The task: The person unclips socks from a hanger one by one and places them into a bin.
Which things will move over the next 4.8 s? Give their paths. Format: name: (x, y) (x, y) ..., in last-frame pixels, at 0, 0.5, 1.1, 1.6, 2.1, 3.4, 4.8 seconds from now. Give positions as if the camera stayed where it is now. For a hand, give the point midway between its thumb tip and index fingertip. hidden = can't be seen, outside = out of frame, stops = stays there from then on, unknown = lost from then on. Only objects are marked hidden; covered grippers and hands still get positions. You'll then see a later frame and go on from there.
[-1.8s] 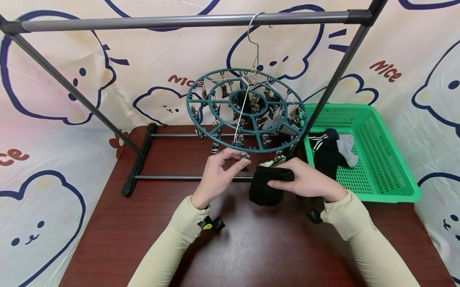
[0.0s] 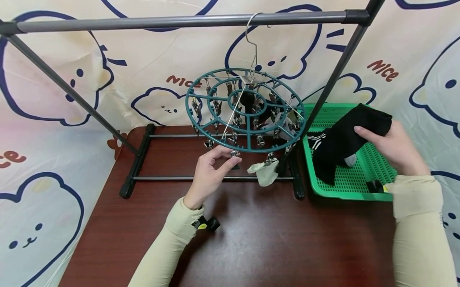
black sock: (354, 132) (373, 125) (383, 126) (369, 126) (379, 125) (327, 138) hidden
right hand: (350, 126) (367, 122) (384, 126) (371, 125) (382, 125) (319, 130) unknown

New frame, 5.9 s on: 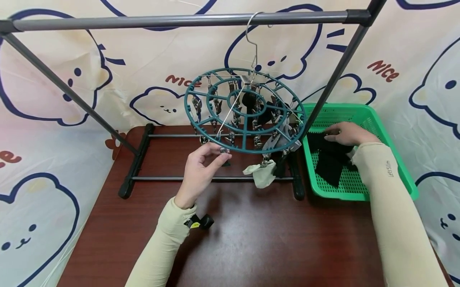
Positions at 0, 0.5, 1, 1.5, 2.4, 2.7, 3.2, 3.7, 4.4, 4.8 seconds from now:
cream sock: (262, 174) (262, 174) (262, 174) (262, 174) (246, 180) (247, 182) (248, 182) (249, 184) stops
left hand: (223, 153) (218, 151) (212, 148) (206, 146) (209, 148) (214, 152) (227, 166) (243, 163) (248, 162) (248, 162)
right hand: (319, 134) (313, 133) (281, 169) (256, 167) (239, 179) stops

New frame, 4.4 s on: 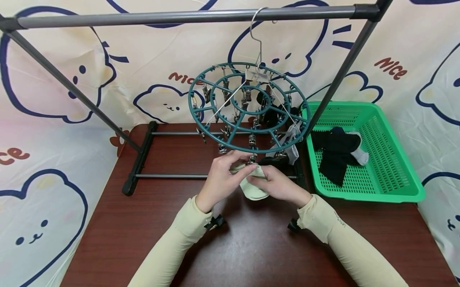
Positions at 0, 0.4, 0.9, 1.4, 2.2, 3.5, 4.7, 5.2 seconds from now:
cream sock: (254, 183) (254, 184) (254, 185) (255, 189) (256, 192) (323, 152) (348, 101) (334, 123)
left hand: (251, 161) (251, 161) (252, 162) (252, 162) (247, 160) (239, 158) (236, 158) (235, 158)
right hand: (241, 178) (241, 178) (241, 179) (242, 182) (247, 189) (310, 147) (338, 102) (331, 120)

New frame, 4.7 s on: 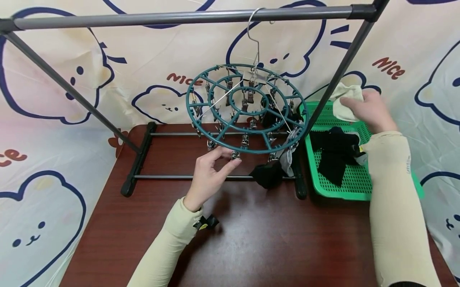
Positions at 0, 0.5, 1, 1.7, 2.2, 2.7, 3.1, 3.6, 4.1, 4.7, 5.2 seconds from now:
cream sock: (346, 101) (332, 123) (323, 132) (326, 139) (325, 139) (322, 138) (321, 137) (324, 139) (330, 140) stops
left hand: (234, 158) (233, 158) (232, 158) (229, 157) (229, 157) (228, 158) (228, 159) (227, 158) (223, 159) (217, 155) (213, 153)
right hand: (337, 102) (330, 120) (322, 127) (321, 134) (320, 142) (321, 142) (319, 141) (319, 141) (320, 129) (317, 137) (314, 143)

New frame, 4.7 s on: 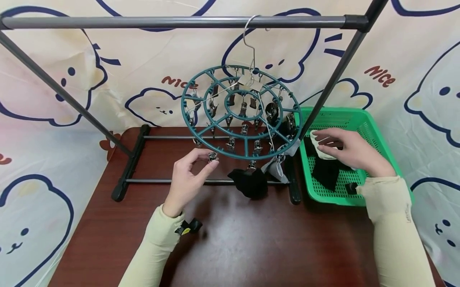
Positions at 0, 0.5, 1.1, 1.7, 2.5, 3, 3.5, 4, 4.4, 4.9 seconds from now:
black sock: (250, 183) (250, 183) (250, 183) (241, 182) (238, 194) (237, 193) (237, 192) (238, 192) (238, 192) (241, 194)
left hand: (212, 159) (208, 157) (203, 154) (197, 151) (196, 151) (207, 147) (209, 145) (207, 145) (209, 150) (228, 164)
right hand: (311, 141) (308, 148) (282, 170) (247, 174) (230, 184) stops

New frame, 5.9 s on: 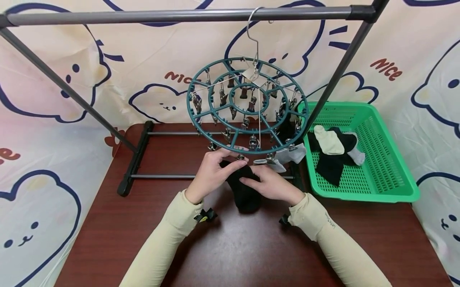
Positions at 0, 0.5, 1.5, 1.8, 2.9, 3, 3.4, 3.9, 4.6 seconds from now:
black sock: (244, 187) (244, 188) (244, 191) (245, 192) (278, 187) (288, 183) (323, 164) (351, 146) (356, 126)
left hand: (242, 158) (239, 160) (238, 161) (237, 160) (233, 158) stops
right hand: (234, 178) (234, 178) (235, 183) (236, 187) (271, 184) (280, 180) (321, 157) (349, 135) (353, 116)

